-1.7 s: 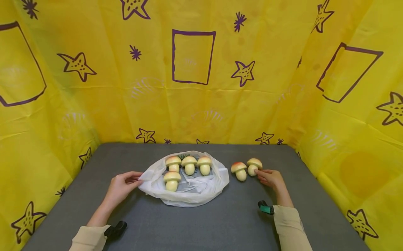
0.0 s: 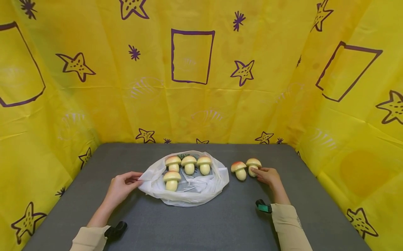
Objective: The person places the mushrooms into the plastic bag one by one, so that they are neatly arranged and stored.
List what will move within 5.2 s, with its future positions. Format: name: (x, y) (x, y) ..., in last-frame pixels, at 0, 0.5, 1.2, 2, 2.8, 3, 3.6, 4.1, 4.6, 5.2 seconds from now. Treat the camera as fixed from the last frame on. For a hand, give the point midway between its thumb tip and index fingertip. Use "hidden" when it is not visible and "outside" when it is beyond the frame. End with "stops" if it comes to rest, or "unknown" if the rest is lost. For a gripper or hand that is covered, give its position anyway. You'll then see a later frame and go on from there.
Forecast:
cream toy mushroom: (254, 167) (255, 167) (255, 167) (253, 165) (238, 163) (235, 163) (226, 162) (218, 163) (210, 164) (202, 167)
right hand: (254, 171) (255, 172) (255, 173) (253, 170) (238, 169) (235, 168) (226, 167) (218, 167) (209, 169) (200, 173)

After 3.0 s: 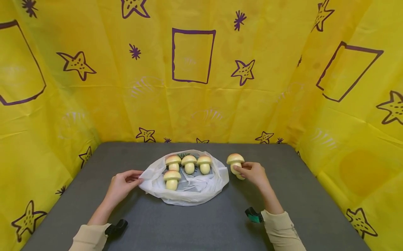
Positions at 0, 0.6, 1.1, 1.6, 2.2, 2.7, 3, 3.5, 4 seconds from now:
cream toy mushroom: (236, 162) (226, 161) (218, 162) (210, 164) (202, 166) (195, 170) (192, 173) (189, 177) (189, 180)
right hand: (235, 168) (226, 166) (218, 167) (210, 169) (200, 172) (193, 176) (190, 180) (188, 185) (188, 187)

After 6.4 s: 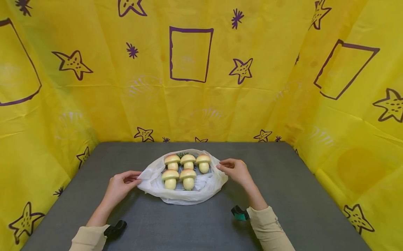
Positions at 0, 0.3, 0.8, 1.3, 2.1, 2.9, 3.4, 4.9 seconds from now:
right hand: (216, 166) (221, 164) (230, 163) (236, 163) (242, 166) (244, 170) (241, 171) (238, 173)

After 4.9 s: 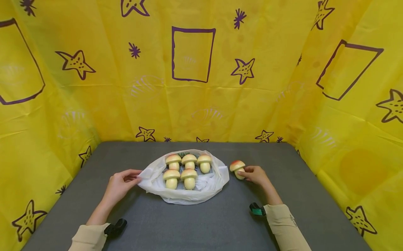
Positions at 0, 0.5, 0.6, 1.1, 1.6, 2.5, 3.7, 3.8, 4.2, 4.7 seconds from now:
cream toy mushroom with reddish cap: (238, 169) (239, 170) (240, 170) (239, 169) (237, 167) (229, 164) (215, 166) (214, 166) (211, 168) (209, 171)
right hand: (239, 174) (240, 173) (240, 174) (240, 174) (237, 171) (229, 170) (214, 171) (213, 171) (210, 174) (208, 179)

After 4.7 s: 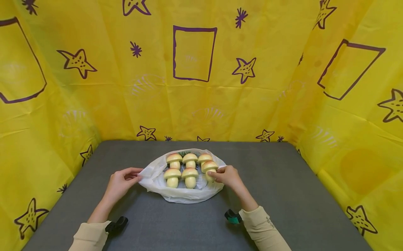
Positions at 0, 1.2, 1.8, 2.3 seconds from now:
cream toy mushroom with reddish cap: (210, 170) (207, 177) stops

